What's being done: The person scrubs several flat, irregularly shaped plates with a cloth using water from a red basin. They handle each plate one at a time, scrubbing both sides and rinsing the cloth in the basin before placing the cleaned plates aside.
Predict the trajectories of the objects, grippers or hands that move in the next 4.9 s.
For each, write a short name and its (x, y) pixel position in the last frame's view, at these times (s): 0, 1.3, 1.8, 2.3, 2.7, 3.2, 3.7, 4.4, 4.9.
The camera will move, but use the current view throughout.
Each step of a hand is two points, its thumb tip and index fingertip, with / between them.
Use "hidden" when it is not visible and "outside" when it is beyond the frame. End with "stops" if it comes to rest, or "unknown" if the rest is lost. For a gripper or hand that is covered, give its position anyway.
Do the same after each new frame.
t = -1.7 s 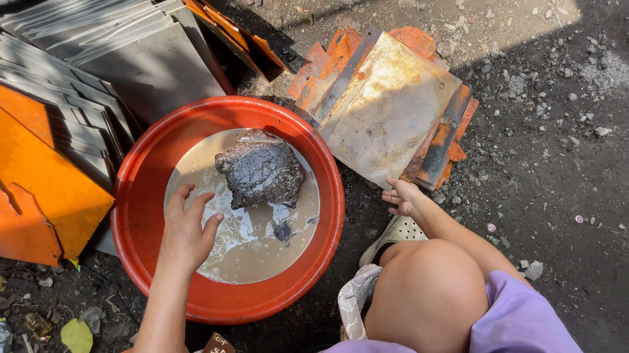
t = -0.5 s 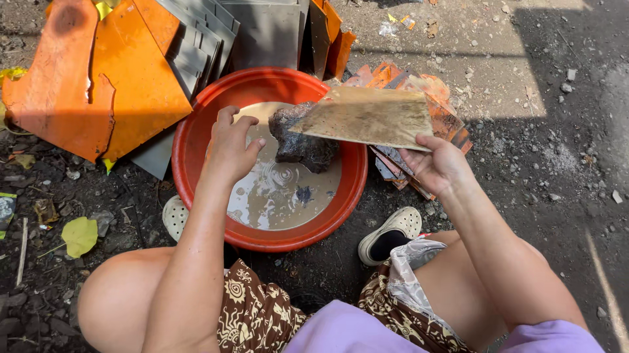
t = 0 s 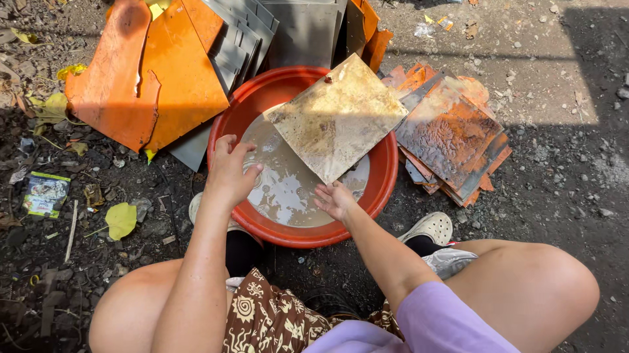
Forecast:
blue-gray cloth: hidden (315, 173) (336, 78) (363, 63) (347, 121) (353, 137) (322, 153) (354, 139) (323, 153)
left hand: (260, 167)/(251, 146) (292, 179)/(287, 151) (333, 117)/(326, 101) (349, 80)/(348, 82) (301, 148)/(280, 122) (314, 169)/(273, 152) (311, 168)/(273, 152) (309, 165)/(274, 153) (304, 166)/(272, 153)
right hand: (323, 185)/(324, 177) (327, 153)/(330, 138) unknown

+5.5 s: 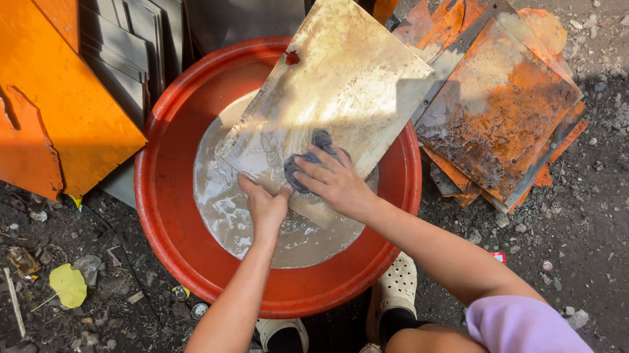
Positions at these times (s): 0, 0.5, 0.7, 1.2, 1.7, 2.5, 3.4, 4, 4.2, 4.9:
stained cream rectangular plate: (327, 108) (332, 109) (334, 111) (300, 121) (301, 121) (303, 122) (303, 120) (300, 121) (303, 123) (295, 124)
blue-gray cloth: (311, 163) (323, 134) (344, 150) (358, 142) (342, 122) (316, 121) (345, 101) (315, 119) (366, 78) (353, 125)
left hand: (289, 186)/(239, 171) (294, 182)/(243, 172) (293, 182)/(241, 167) (239, 177)/(192, 150) (323, 189)/(337, 162) (328, 190)/(338, 165) (330, 187)/(343, 159) (327, 184)/(339, 157) (327, 186)/(341, 158) (323, 187)/(340, 160)
right hand: (317, 186)/(300, 177) (328, 153)/(314, 138) (351, 165)/(338, 153) (372, 146)/(362, 132) (353, 126)/(338, 116) (328, 135)/(314, 120) (371, 140)/(352, 122) (351, 145)/(331, 133) (383, 89)/(369, 67) (377, 156)/(360, 143)

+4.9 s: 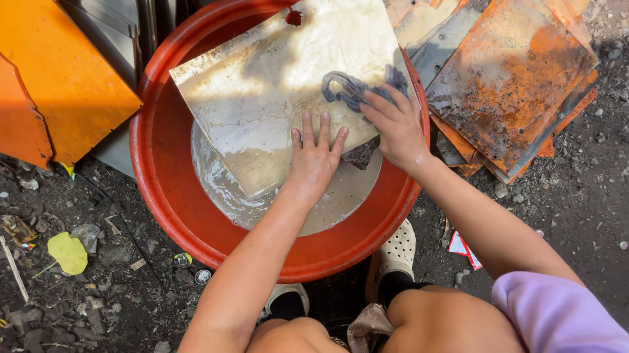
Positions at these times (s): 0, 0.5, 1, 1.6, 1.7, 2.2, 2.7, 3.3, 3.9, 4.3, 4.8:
stained cream rectangular plate: (295, 90) (302, 88) (313, 88) (315, 84) (316, 83) (327, 84) (327, 76) (319, 70) (319, 65) stops
blue-gray cloth: (359, 90) (344, 189) (315, 197) (311, 213) (309, 207) (303, 98) (309, 126) (292, 110) (288, 110) (341, 21) (296, 75)
left hand: (326, 156)/(344, 127) (247, 154)/(231, 133) (216, 180)/(209, 171) (256, 162)/(237, 150) (266, 166)/(236, 149) (293, 170)/(260, 161) (293, 167)/(261, 159) (296, 161)/(262, 154) (295, 163)/(259, 155) stops
right hand: (383, 124)/(366, 109) (356, 223)/(336, 212) (339, 206)/(316, 201) (334, 212)/(321, 205) (335, 208)/(318, 196) (321, 114)/(295, 98) (319, 148)/(323, 134) (289, 148)/(280, 119) (288, 155)/(275, 129) (337, 41)/(340, 13) (305, 103)/(303, 83)

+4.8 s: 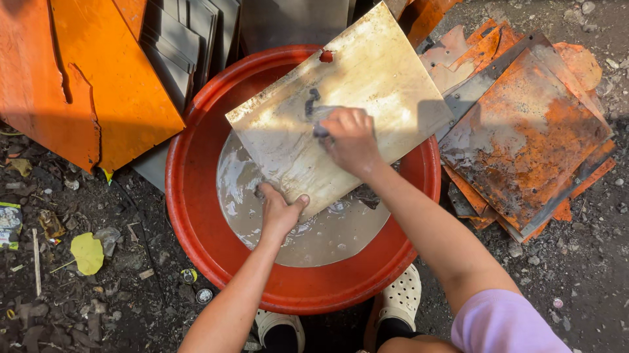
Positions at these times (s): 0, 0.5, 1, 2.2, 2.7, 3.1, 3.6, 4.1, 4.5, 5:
stained cream rectangular plate: (339, 111) (339, 114) (335, 126) (338, 244) (327, 206) (369, 234) (347, 317) stops
blue-gray cloth: (321, 118) (329, 164) (466, 105) outside (408, 215) (420, 244) stops
red plastic basin: (303, 179) (303, 179) (303, 179) (303, 179) (303, 179) (299, 170) (304, 165) (311, 177) (318, 190) (315, 199)
left hand: (306, 197)/(277, 186) (307, 196)/(276, 183) (295, 201)/(268, 189) (281, 179)/(259, 142) (266, 187)/(251, 159) (277, 186)/(265, 148) (278, 242)/(268, 219) (269, 245)/(260, 225) (260, 253)/(240, 223) (283, 245)/(271, 228)
right hand: (327, 143)/(327, 125) (312, 191)/(315, 175) (470, 85)/(471, 91) (481, 96)/(473, 95) (420, 133)/(426, 118) (375, 239)/(401, 235) (372, 241)/(375, 236) (377, 259)/(379, 253) (391, 273)/(395, 267) (415, 242)/(459, 224)

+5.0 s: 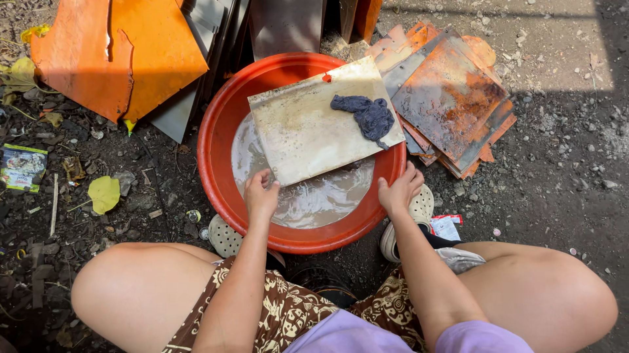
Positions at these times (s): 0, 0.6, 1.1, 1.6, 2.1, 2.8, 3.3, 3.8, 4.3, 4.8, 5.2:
stained cream rectangular plate: (325, 120) (335, 105) (330, 102) (329, 87) (330, 80) (327, 103) (356, 79) (381, 47) (371, 34) (369, 27) (374, 49)
blue-gray cloth: (370, 117) (346, 107) (310, 201) (321, 184) (326, 192) (310, 170) (325, 86) (369, 49) (351, 96) (350, 104) (319, 109)
left hand: (277, 184)/(267, 171) (278, 193)/(260, 179) (276, 187)/(266, 177) (272, 192)/(263, 184) (272, 194)/(264, 188) (280, 181)/(270, 175) (251, 163)/(248, 142) (245, 134)/(244, 121) (243, 136)/(232, 127) (254, 129)/(242, 118) (255, 134)/(244, 124)
right hand: (381, 180)/(412, 160) (332, 154)/(335, 133) (328, 223)/(325, 207) (309, 211)/(323, 201) (321, 219)/(326, 199) (305, 200)/(298, 191) (266, 145)/(265, 122) (279, 117)/(289, 97) (337, 113)/(343, 101) (335, 122)/(339, 109) (303, 144)/(300, 124)

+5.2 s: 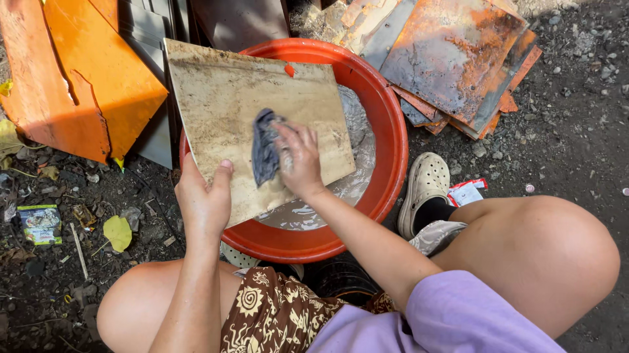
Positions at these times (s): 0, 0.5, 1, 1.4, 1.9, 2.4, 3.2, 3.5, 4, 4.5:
stained cream rectangular plate: (259, 127) (264, 126) (260, 124) (259, 129) (259, 130) (258, 128) (262, 122) (254, 132) (261, 135) (246, 114)
blue-gray cloth: (266, 146) (260, 153) (257, 157) (322, 132) (330, 133) (327, 140) (284, 127) (321, 140) (287, 141) (352, 170)
left hand: (225, 162)/(212, 152) (227, 161)/(213, 149) (228, 162)/(209, 143) (226, 160)/(204, 139) (224, 156)/(205, 139) (222, 155)/(202, 136) (226, 153)/(213, 142) (219, 160)/(206, 150) (228, 166)/(209, 152) (201, 150)/(195, 134)
right hand: (288, 148)/(279, 128) (269, 160)/(267, 140) (264, 161)/(270, 146) (323, 130)/(329, 126) (333, 122)/(338, 122) (333, 133)/(334, 123) (276, 140)/(290, 122) (322, 139)/(326, 130) (297, 147)/(298, 136) (363, 170)/(361, 162)

